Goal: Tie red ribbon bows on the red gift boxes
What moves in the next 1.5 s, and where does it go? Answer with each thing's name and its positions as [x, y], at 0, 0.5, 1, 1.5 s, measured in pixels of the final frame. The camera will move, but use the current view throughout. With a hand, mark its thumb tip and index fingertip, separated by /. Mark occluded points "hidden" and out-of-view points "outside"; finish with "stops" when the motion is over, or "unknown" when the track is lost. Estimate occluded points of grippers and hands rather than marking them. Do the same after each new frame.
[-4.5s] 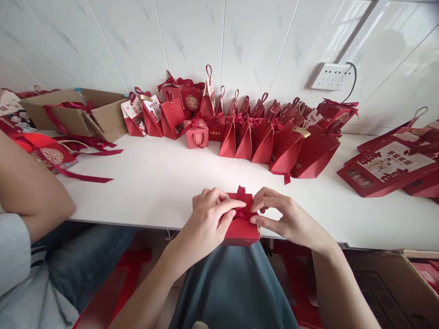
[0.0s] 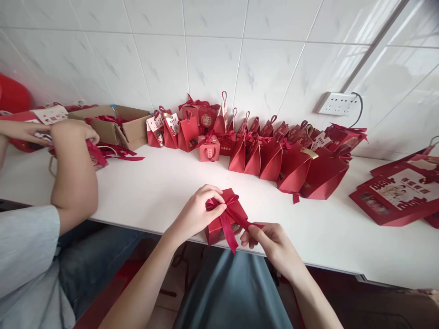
left hand: [222, 202]/[222, 205] [220, 234]/[231, 234] [197, 196]/[186, 218] [207, 204]/[199, 223]
right hand: [245, 222]/[241, 245] [251, 218]/[253, 203] [240, 185]/[249, 203] [236, 196]/[243, 211]

